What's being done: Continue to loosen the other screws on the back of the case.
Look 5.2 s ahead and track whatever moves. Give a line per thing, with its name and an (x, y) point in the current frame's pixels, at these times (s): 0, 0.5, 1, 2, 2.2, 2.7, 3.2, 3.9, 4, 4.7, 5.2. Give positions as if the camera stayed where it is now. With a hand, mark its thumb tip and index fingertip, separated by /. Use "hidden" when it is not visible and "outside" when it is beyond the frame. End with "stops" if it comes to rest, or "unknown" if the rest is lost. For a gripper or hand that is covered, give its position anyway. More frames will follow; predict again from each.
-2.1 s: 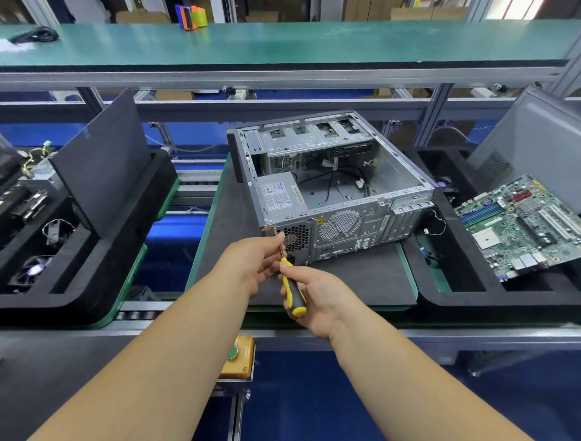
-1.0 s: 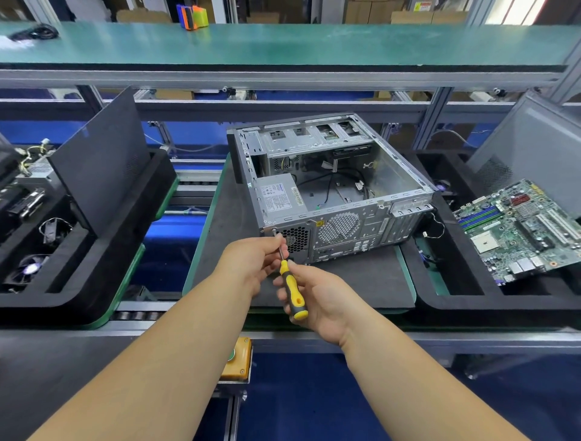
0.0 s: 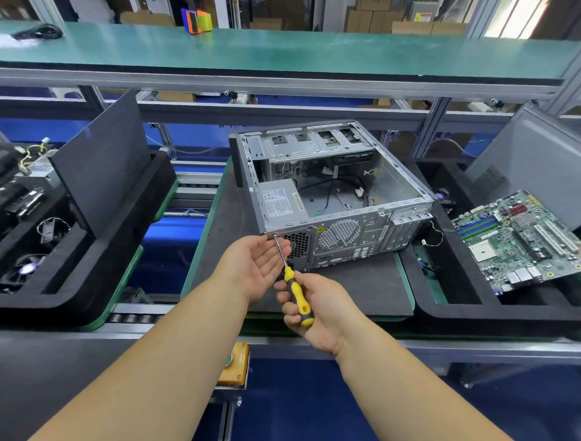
left hand: (268, 240)/(285, 242) (273, 236)/(286, 241) (271, 236)/(285, 242) (277, 243)/(285, 244) (276, 244)/(285, 244) (274, 240)/(281, 242) (276, 240)/(283, 242) (276, 239)/(282, 240) (276, 239)/(282, 241) (277, 235)/(283, 240) (279, 235)/(281, 240)
right hand: (290, 275)/(273, 287) (276, 276)/(275, 285) (286, 274)/(269, 284) (282, 272)/(274, 288) (277, 275)/(278, 286) (289, 276)/(271, 286) (277, 274)/(276, 286) (279, 272)/(275, 287) (280, 272)/(278, 286) (271, 275)/(269, 280) (283, 276)/(273, 283)

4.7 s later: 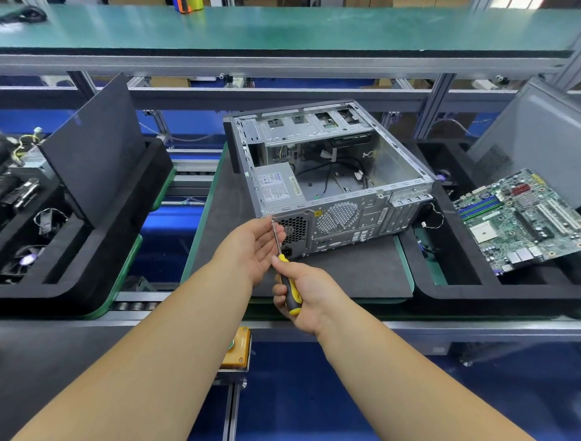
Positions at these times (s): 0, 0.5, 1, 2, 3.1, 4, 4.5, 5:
yellow and black screwdriver: (287, 272) (285, 272) (286, 271) (295, 275) (464, 259) (442, 241) (352, 268) (300, 301)
left hand: (273, 219)/(280, 225) (276, 219)/(278, 225) (273, 221)/(281, 224) (276, 219)/(281, 223) (434, 248)/(439, 260) (406, 221)/(422, 221) (262, 221)/(268, 207) (255, 283)/(254, 261)
right hand: (268, 260)/(267, 265) (280, 260)/(271, 267) (275, 258)/(270, 263) (281, 268)/(286, 266) (434, 255)/(435, 251) (438, 245)/(435, 239) (347, 265)/(341, 266) (298, 303)/(294, 298)

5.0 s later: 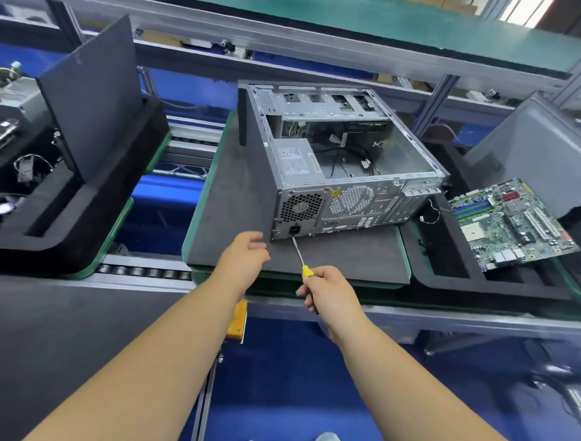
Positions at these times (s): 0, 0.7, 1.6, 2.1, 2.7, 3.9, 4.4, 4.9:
yellow and black screwdriver: (310, 277) (297, 272) (290, 275) stops
left hand: (265, 256)/(263, 234) (275, 246)/(283, 240) (282, 239)/(282, 239) stops
right hand: (308, 279)/(304, 274) (294, 268)/(290, 266) (285, 274)/(285, 269) (290, 277)/(277, 285) (283, 277)/(284, 280) (289, 276)/(283, 280) (281, 276)/(286, 278) (282, 280)/(278, 283)

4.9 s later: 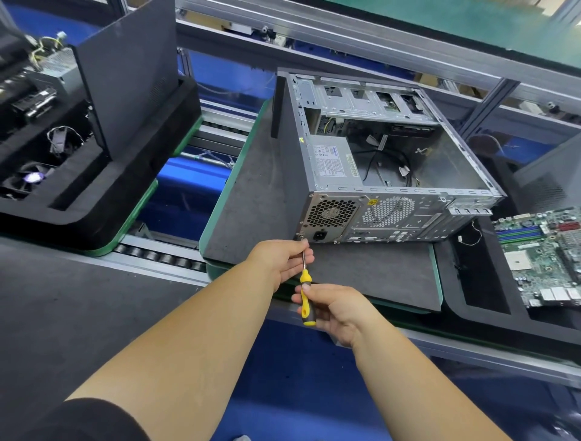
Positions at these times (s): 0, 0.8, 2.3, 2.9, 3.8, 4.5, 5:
right hand: (300, 289)/(295, 292) (310, 293)/(298, 294) (303, 293)/(295, 297) (294, 293)/(312, 296) (297, 288)/(302, 293) (313, 286)/(303, 290) (297, 291)/(313, 286)

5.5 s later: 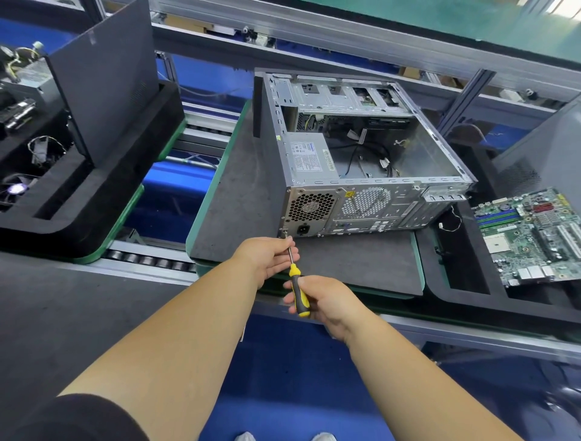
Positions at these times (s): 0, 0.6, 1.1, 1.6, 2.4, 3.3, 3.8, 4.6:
yellow and black screwdriver: (296, 278) (295, 276) (302, 276) (303, 274) (297, 275) (297, 275) (302, 277) (414, 268)
left hand: (291, 241)/(293, 244) (292, 234)/(292, 239) (283, 241)/(294, 239) (281, 239)/(292, 238) (281, 238)/(291, 237) (290, 233)/(292, 236) (288, 237)/(291, 239) (384, 253)/(386, 262)
right hand: (298, 279)/(285, 287) (276, 281)/(293, 281) (304, 268)/(288, 275) (290, 270)/(295, 269) (283, 268)/(289, 272) (281, 265)/(291, 269) (287, 266)/(295, 273) (388, 260)/(383, 254)

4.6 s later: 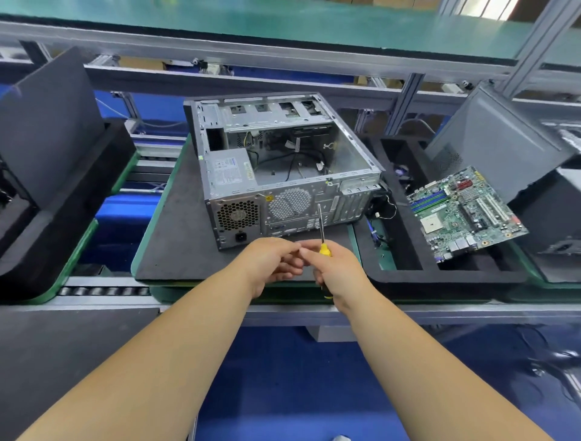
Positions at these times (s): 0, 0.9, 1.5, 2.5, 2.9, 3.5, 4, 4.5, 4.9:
yellow and black screwdriver: (325, 255) (417, 228) (408, 204) (332, 187) (333, 206) (342, 229) (350, 242) (353, 252) (327, 312)
open metal computer case: (279, 168) (279, 168) (279, 168) (279, 167) (284, 173) (290, 191) (294, 203) (298, 210) (299, 216)
left hand: (300, 245)/(306, 254) (369, 230)/(378, 234) (342, 205)/(355, 205) (221, 201)/(227, 187) (218, 207)/(220, 189) (218, 232)/(219, 210) (219, 246)/(220, 223) (224, 265)/(221, 231) (197, 291)/(205, 276)
right hand: (302, 251)/(297, 247) (396, 229)/(398, 228) (402, 215)/(388, 204) (314, 184)/(321, 172) (319, 203)/(324, 193) (333, 224)/(332, 211) (338, 238)/(337, 217) (338, 252)/(341, 223) (321, 322)/(322, 309)

